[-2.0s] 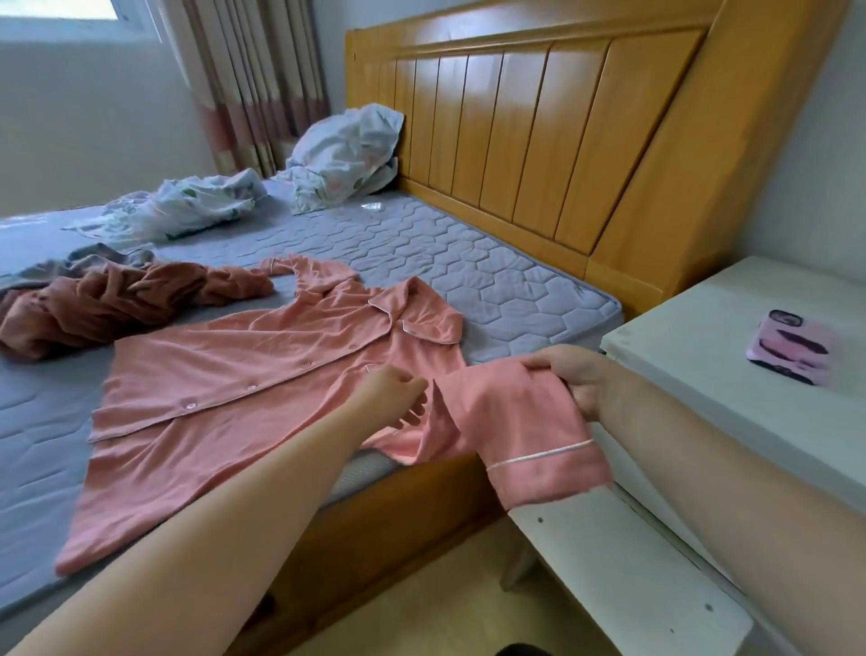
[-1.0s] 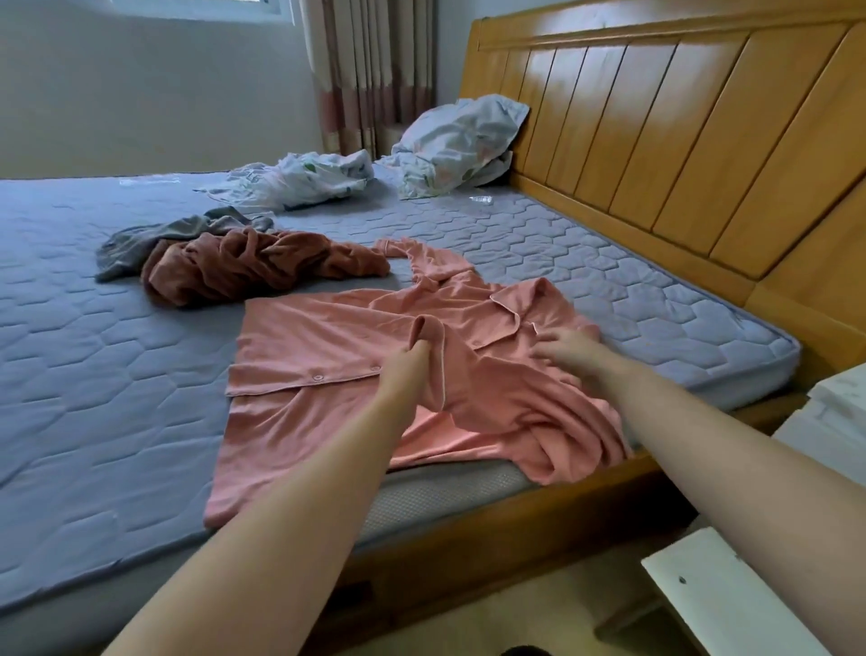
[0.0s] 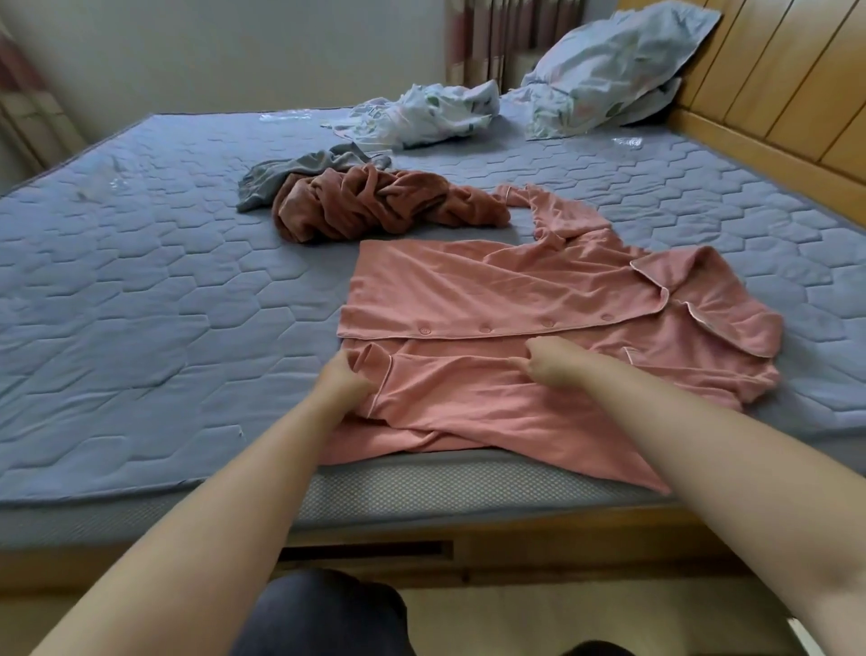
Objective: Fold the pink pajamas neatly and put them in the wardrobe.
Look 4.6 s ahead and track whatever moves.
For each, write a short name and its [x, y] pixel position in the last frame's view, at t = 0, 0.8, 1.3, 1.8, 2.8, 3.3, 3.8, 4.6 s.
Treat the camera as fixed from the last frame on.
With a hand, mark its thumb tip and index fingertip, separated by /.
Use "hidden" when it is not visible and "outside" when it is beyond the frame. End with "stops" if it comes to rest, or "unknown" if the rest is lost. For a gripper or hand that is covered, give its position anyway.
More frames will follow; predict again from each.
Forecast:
pink pajama shirt: [541, 338] [537, 334] [528, 334] [535, 340] [511, 341] [508, 346] [514, 347] [539, 345]
left hand: [372, 383]/[364, 361] [364, 394]/[342, 394] [366, 383]/[351, 395] [345, 413]/[335, 420] [330, 423]/[311, 398] [320, 426]/[318, 416] [304, 432]/[306, 417] [414, 409]/[417, 400]
right hand: [509, 360]/[530, 363] [421, 430]/[431, 415] [451, 430]/[448, 423] [450, 406]/[461, 413] [413, 445]/[417, 444] [426, 457]/[411, 466] [438, 438]/[427, 445] [588, 474]/[557, 450]

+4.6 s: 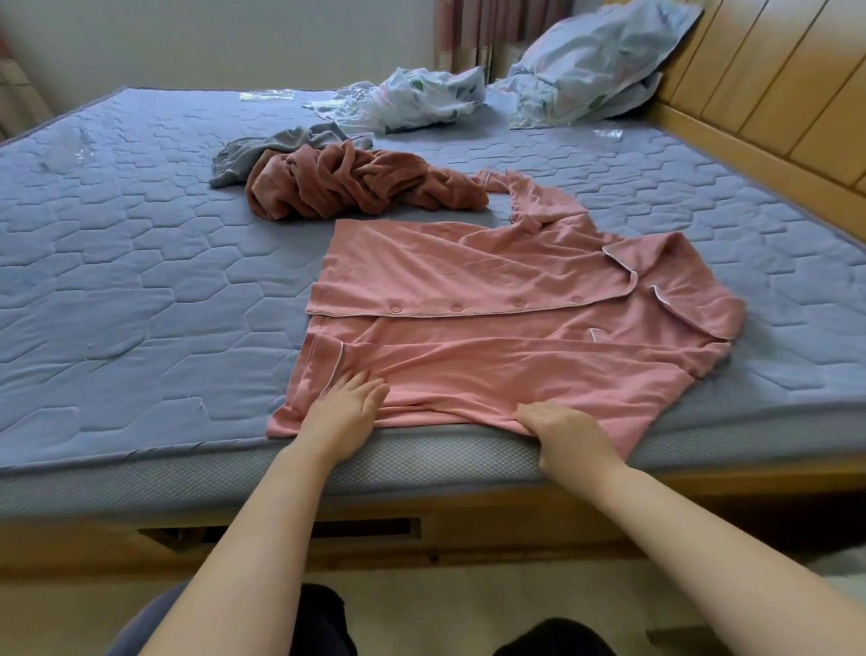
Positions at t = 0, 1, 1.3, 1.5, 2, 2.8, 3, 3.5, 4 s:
pink pajama shirt: [507, 322] [498, 317] [496, 314] [497, 315] [493, 315] [497, 318] [501, 317] [505, 319] [490, 318]
left hand: [381, 384]/[385, 377] [329, 348]/[313, 362] [300, 324]/[297, 334] [294, 328]/[300, 344] [340, 345]/[331, 319] [317, 327]/[299, 370] [302, 345]/[288, 372] [430, 357]/[411, 329] [549, 348]/[534, 340]
right hand: [551, 449]/[523, 426] [409, 333]/[424, 344] [401, 317]/[403, 324] [404, 324]/[409, 331] [365, 337]/[364, 334] [391, 406]/[418, 396] [411, 408]/[435, 412] [526, 367]/[529, 339] [672, 359]/[673, 369]

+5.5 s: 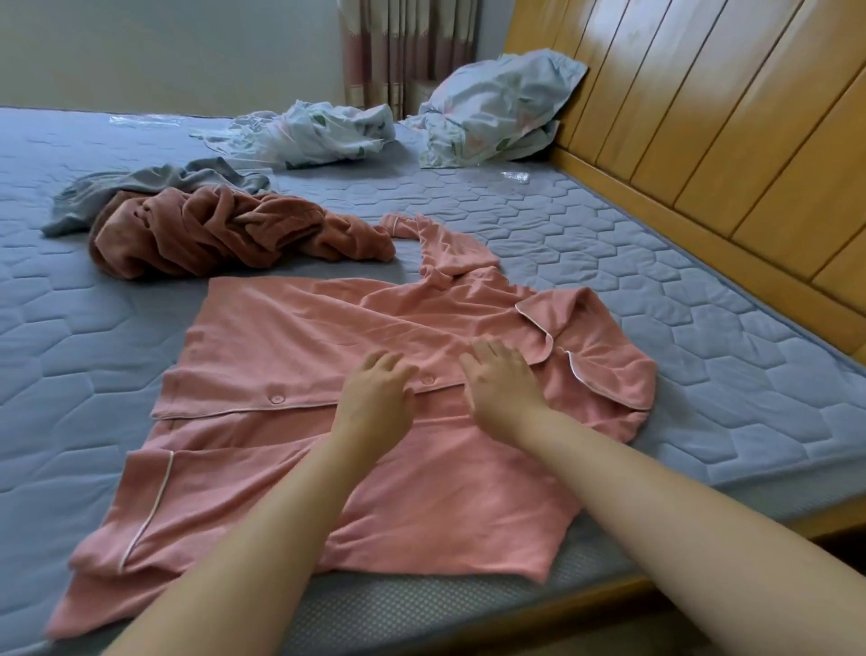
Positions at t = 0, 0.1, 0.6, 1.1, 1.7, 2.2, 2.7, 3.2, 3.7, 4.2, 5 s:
pink pajama shirt: [399, 396] [404, 396] [400, 401] [397, 405] [402, 404] [401, 406] [399, 408] [400, 405] [402, 410] [400, 415] [403, 401]
left hand: [406, 389]/[417, 377] [401, 357]/[402, 331] [326, 331]/[305, 304] [338, 332]/[323, 306] [279, 316]/[263, 294] [199, 295]/[190, 309] [357, 321]/[353, 308] [376, 329]/[369, 292] [376, 318]/[369, 290] [376, 323]/[369, 300] [350, 349]/[344, 318]
right hand: [471, 387]/[467, 365] [447, 358]/[451, 331] [449, 296]/[449, 293] [460, 225]/[461, 221] [358, 317]/[368, 296] [353, 317]/[366, 300] [382, 303]/[383, 287] [420, 248]/[415, 239] [446, 269]/[445, 270] [465, 238]/[483, 251] [438, 317]/[441, 319]

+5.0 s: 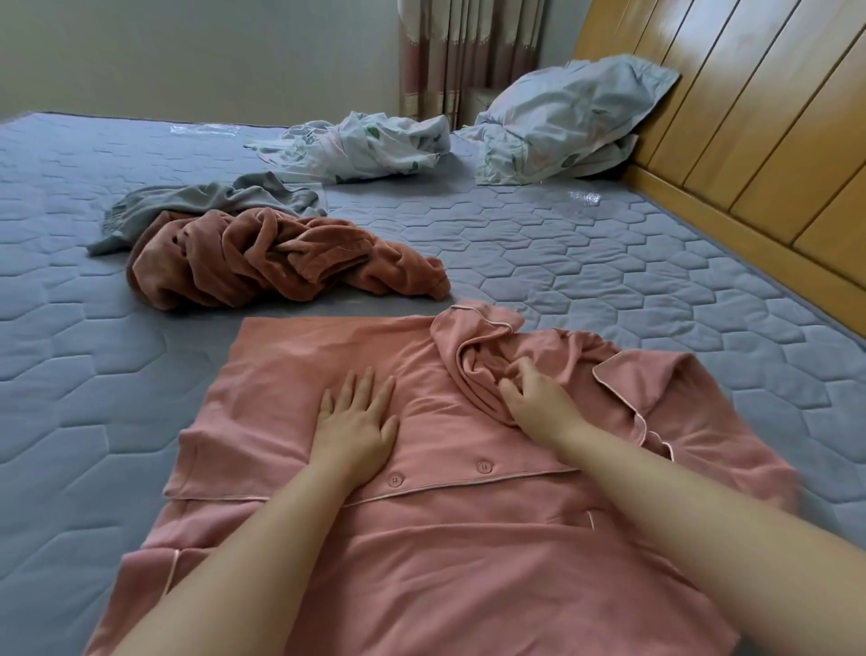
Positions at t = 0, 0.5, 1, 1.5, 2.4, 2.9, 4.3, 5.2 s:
left hand: [395, 409]/[389, 369] [301, 423]/[277, 388] [285, 425]/[278, 397] [325, 449]/[329, 414] [308, 430]/[305, 418] [222, 427]/[215, 424] [407, 443]/[412, 412] [403, 432]/[406, 393]
right hand: [501, 380]/[504, 380] [481, 324]/[497, 343] [390, 374]/[382, 375] [446, 366]/[443, 355] [477, 320]/[471, 307] [473, 378]/[477, 352] [464, 326]/[468, 304] [563, 363]/[589, 350]

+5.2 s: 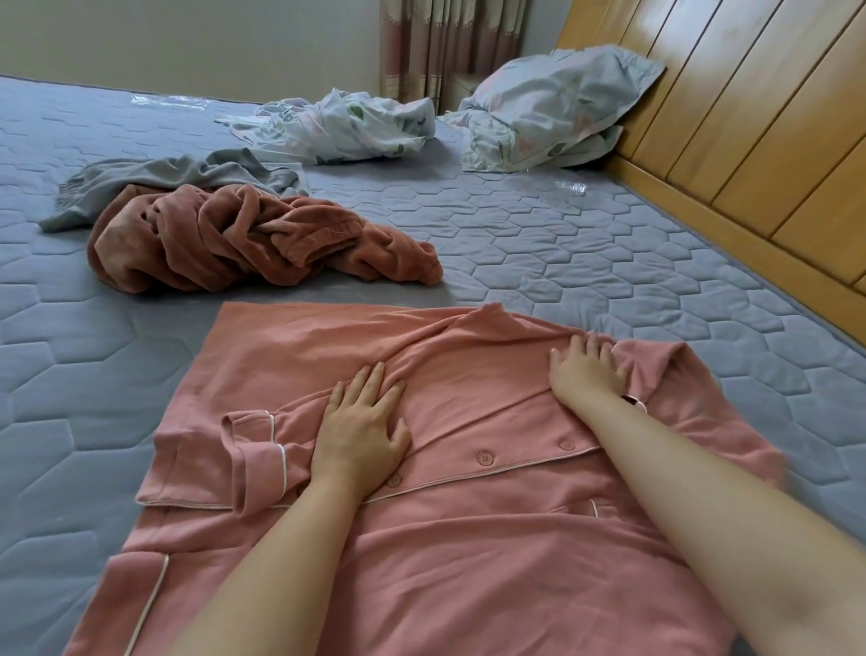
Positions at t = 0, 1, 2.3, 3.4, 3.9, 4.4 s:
left hand: [401, 422]/[401, 381] [376, 430]/[368, 397] [221, 427]/[224, 441] [429, 399]/[423, 362] [423, 401]/[406, 352] [421, 400]/[406, 352]
right hand: [558, 351]/[583, 339] [436, 398]/[449, 364] [315, 478]/[307, 485] [460, 424]/[478, 393] [432, 380]/[420, 347] [476, 345]/[488, 320]

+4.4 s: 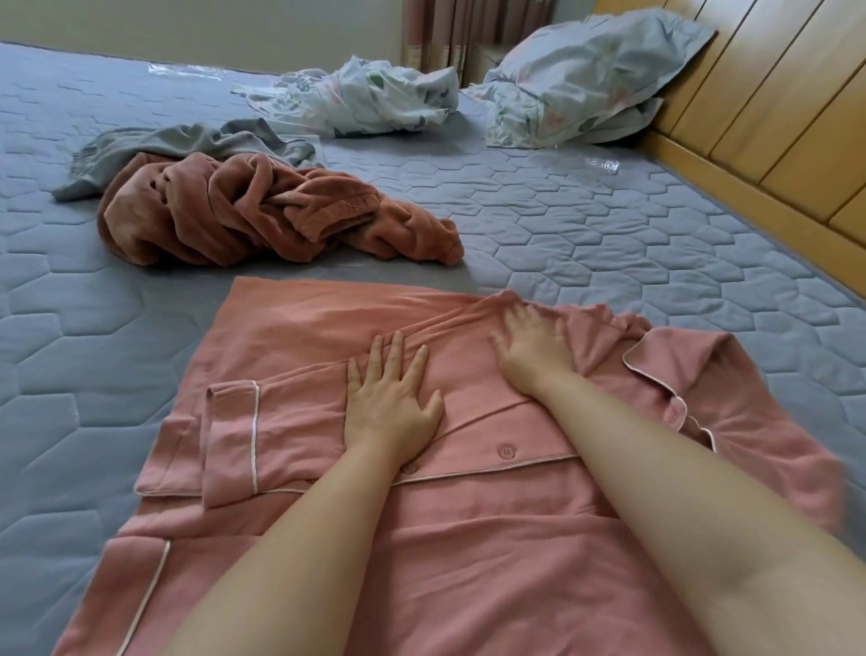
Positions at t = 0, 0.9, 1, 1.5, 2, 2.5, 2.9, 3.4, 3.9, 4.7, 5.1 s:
pink pajama shirt: [471, 471] [469, 468] [467, 467] [473, 471] [471, 471] [468, 471] [468, 468] [462, 465] [458, 461] [474, 473] [428, 497]
left hand: [438, 386]/[424, 335] [438, 386]/[422, 336] [437, 386]/[422, 335] [438, 385]/[423, 334] [438, 387]/[423, 336] [440, 390]/[424, 334] [443, 393]/[430, 341] [447, 388]/[436, 340] [651, 459]/[632, 400] [607, 479]/[605, 430] [508, 409]/[521, 412]
right hand: [498, 330]/[511, 304] [448, 377]/[439, 334] [469, 362]/[463, 325] [477, 295]/[473, 293] [501, 295]/[495, 295] [454, 285]/[448, 263] [484, 298]/[501, 258] [511, 379]/[521, 342] [730, 405]/[749, 391] [788, 426]/[793, 435] [563, 545]/[550, 432]

